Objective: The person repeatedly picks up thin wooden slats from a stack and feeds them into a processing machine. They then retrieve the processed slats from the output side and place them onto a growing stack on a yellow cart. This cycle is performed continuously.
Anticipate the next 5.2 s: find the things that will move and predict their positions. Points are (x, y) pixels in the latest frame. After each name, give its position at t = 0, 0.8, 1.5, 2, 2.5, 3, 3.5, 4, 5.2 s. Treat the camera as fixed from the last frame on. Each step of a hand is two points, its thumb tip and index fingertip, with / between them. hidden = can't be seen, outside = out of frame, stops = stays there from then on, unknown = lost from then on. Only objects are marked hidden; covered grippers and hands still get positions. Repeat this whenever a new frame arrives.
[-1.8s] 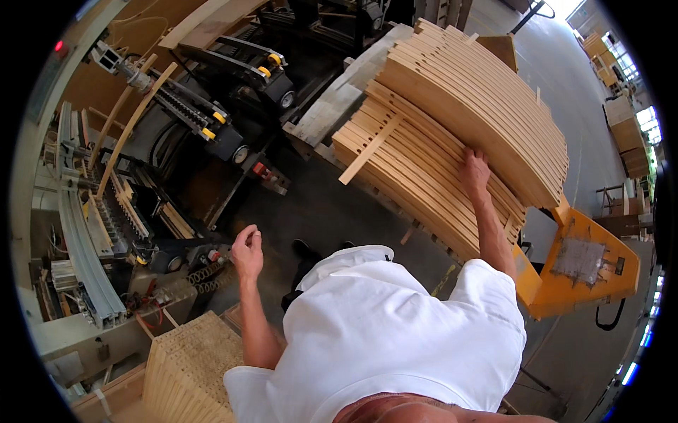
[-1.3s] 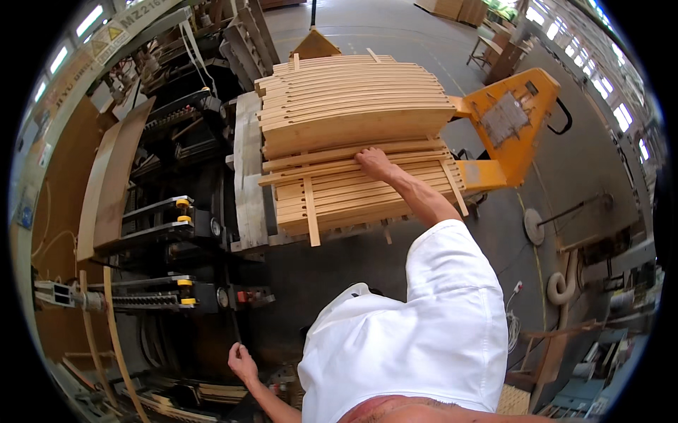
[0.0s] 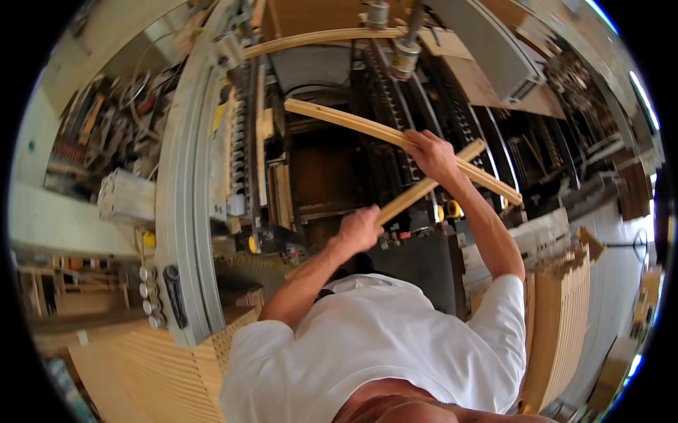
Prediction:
curved wooden slat: (397, 205) (324, 294) (313, 342) outside outside outside hidden hidden hidden
curved wooden slat: (408, 143) (336, 84) (333, 84) (330, 73) (330, 73) (330, 73) (330, 73) (330, 73) (362, 201)
curved wooden slat: (530, 346) (530, 346) (530, 346) (530, 346) (530, 346) (530, 346) (530, 346) (528, 340) (448, 168)
left hand: (382, 231)/(375, 217) (326, 320)/(314, 313) (318, 367)/(304, 360) outside outside outside (280, 350)/(272, 339) (386, 296)/(383, 287) (382, 205)/(377, 192)
right hand: (408, 146)/(409, 134) (330, 88)/(329, 81) (328, 87)/(329, 81) (305, 100)/(305, 90) (306, 295)/(302, 290) (354, 306)/(353, 300) (489, 314)/(497, 307) (522, 339)/(531, 335) (444, 175)/(446, 160)

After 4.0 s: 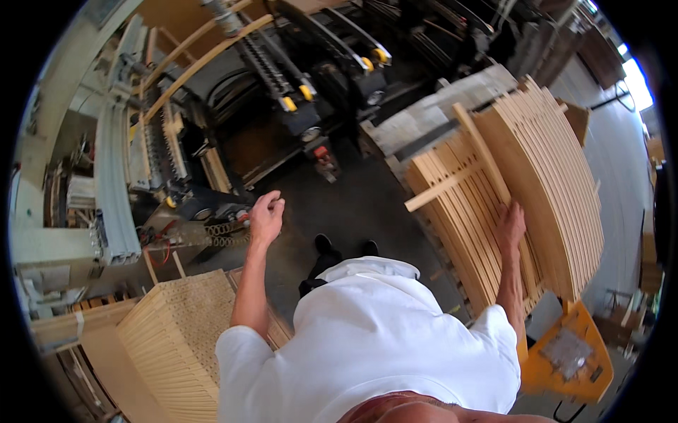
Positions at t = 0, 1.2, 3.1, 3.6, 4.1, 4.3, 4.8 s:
curved wooden slat: (201, 62) (247, 137) (242, 320) outside outside outside hidden
curved wooden slat: (505, 201) (257, 65) (198, 71) (195, 66) stops
left hand: (280, 201)/(277, 194) (250, 129)/(244, 122) (259, 346)/(250, 345) outside (216, 422)/outside (211, 422)/(220, 422) (144, 380)/(135, 382)
right hand: (502, 205)/(511, 197) (267, 73)/(264, 63) (189, 81)/(189, 68) (180, 178)/(177, 174) (266, 220)/(263, 212) (286, 221)/(286, 214) (306, 234)/(305, 223)

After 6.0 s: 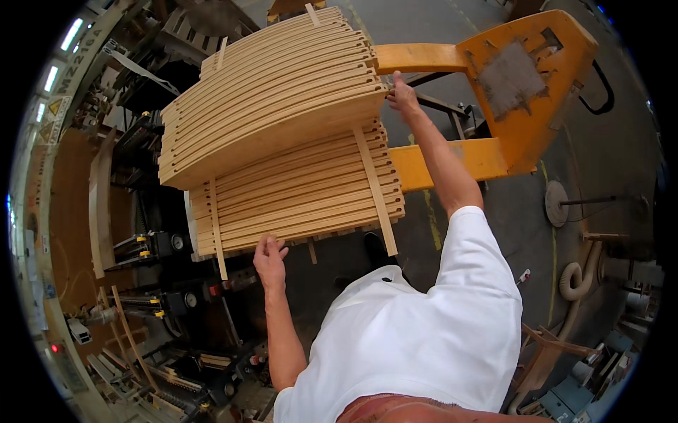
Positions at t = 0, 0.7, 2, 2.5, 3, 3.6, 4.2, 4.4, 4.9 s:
bundle of curved wooden slats: (273, 125) (271, 133) (276, 146) (278, 154) (281, 163) (282, 191) stops
left hand: (269, 238)/(269, 234) (287, 203)/(295, 208) (271, 179)/(274, 172) (244, 177)/(264, 170) (253, 191)/(270, 171) (266, 226)/(278, 208) (259, 216)/(237, 193) (256, 217)/(237, 194) (250, 222)/(235, 201)
right hand: (394, 72)/(387, 86) (376, 73)/(364, 81) (389, 119)/(382, 117) (243, 102)/(257, 117) (243, 130)/(246, 142) (246, 160)/(258, 166) (429, 159)/(407, 159) (426, 162)/(400, 158) (422, 178)/(398, 169)

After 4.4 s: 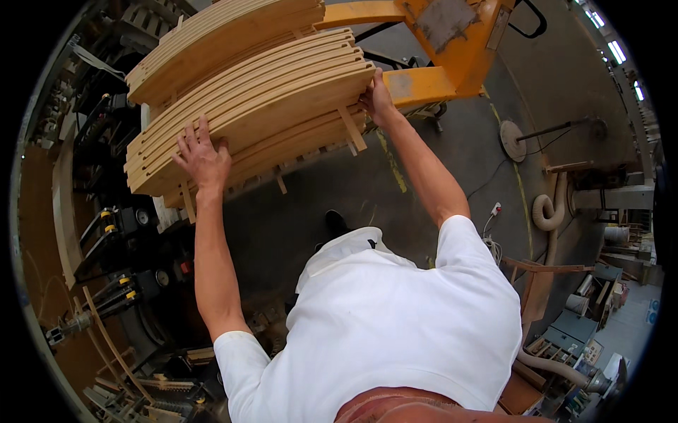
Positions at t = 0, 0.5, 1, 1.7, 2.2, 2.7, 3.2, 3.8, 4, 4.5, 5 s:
curved wooden slat: (111, 347) (111, 347) (111, 347) (111, 347) (111, 347) (120, 353) (171, 343) (243, 360) (263, 359) (271, 353) (279, 380)
bundle of curved wooden slats: (252, 111) (251, 110) (243, 113) (206, 123) stops
curved wooden slat: hidden hidden hidden (213, 132) (142, 238) (110, 282) (113, 333) (116, 342) stops
left hand: (222, 141)/(203, 116) (216, 147)/(201, 121) (217, 156)/(199, 127) (142, 322)/(141, 324) (122, 359)/(129, 353) (126, 347)/(119, 350) (171, 331)/(167, 332) (256, 360)/(257, 362) (269, 353)/(270, 357) (275, 346)/(277, 350) (290, 374)/(293, 379)
right hand: (378, 67)/(354, 75) (377, 79)/(354, 82) (380, 57)/(373, 53) (219, 139)/(204, 135) (137, 256)/(125, 258) (104, 291)/(100, 296) (115, 337)/(115, 343) (116, 341)/(116, 345) (119, 347)/(120, 350) (120, 347)/(121, 352) (119, 348)/(117, 347)

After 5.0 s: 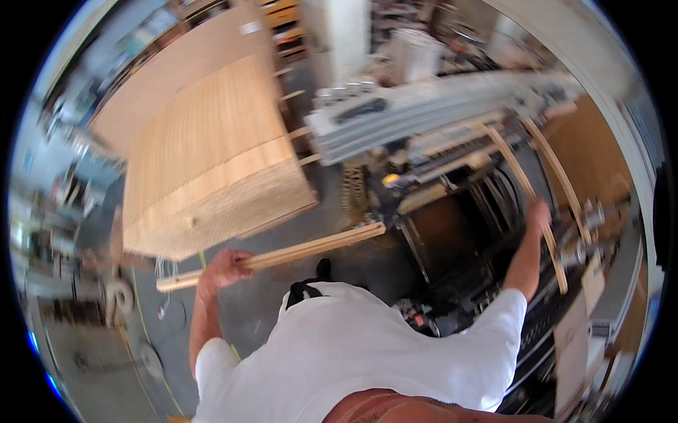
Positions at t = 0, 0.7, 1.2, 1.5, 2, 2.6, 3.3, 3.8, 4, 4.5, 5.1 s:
curved wooden slat: (265, 261) (139, 194) (157, 168) hidden hidden hidden hidden hidden hidden hidden hidden
curved wooden slat: (536, 205) (537, 208) (537, 208) (537, 208) (537, 208) (537, 208) (516, 226) (415, 276) (401, 268) (353, 246) (303, 248)
curved wooden slat: hidden hidden hidden hidden hidden outside (460, 381) (524, 241) (526, 221) (534, 207) (534, 207)
left hand: (250, 276)/(253, 262) (139, 186)/(141, 190) (157, 156)/(157, 162) (140, 155)/(138, 153) (335, 286)/(346, 283) (460, 297)/(467, 292) (509, 231)/(519, 225) (413, 301)/(424, 299) (403, 291)/(413, 288) (344, 254)/(351, 244) (287, 259)/(292, 246)
right hand: (534, 200)/(539, 199) (394, 218)/(397, 212) (347, 283)/(352, 278) (334, 293)/(342, 289) outside outside (446, 393)/(464, 387) (522, 236)/(524, 224) (522, 217)/(524, 206) (529, 205)/(533, 200) (531, 205)/(535, 201)

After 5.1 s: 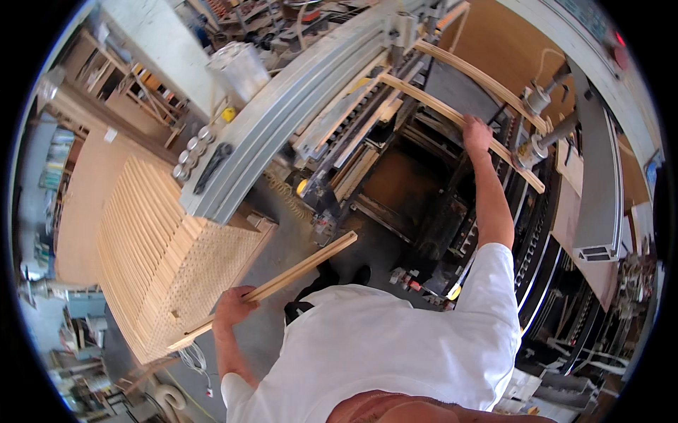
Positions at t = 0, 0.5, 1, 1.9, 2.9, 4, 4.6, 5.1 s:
curved wooden slat: (263, 291) (160, 312) (121, 304) hidden hidden hidden hidden hidden
curved wooden slat: (468, 125) (466, 124) (466, 124) (466, 124) (466, 124) (376, 255) (313, 271) (278, 280)
curved wooden slat: hidden hidden hidden hidden outside (470, 167) (471, 129) (470, 127)
left hand: (257, 306)/(256, 292) (168, 343)/(166, 335) (116, 294)/(117, 298) (146, 251)/(146, 240) (428, 249)/(434, 239) (389, 279)/(399, 268) (313, 283)/(317, 268) (286, 288)/(284, 276)
right hand: (464, 124)/(466, 118) (423, 125)/(427, 118) (312, 278)/(313, 273) (342, 349)/(351, 341) outside (469, 170)/(469, 159) (476, 134)/(473, 125) (472, 131)/(470, 122)

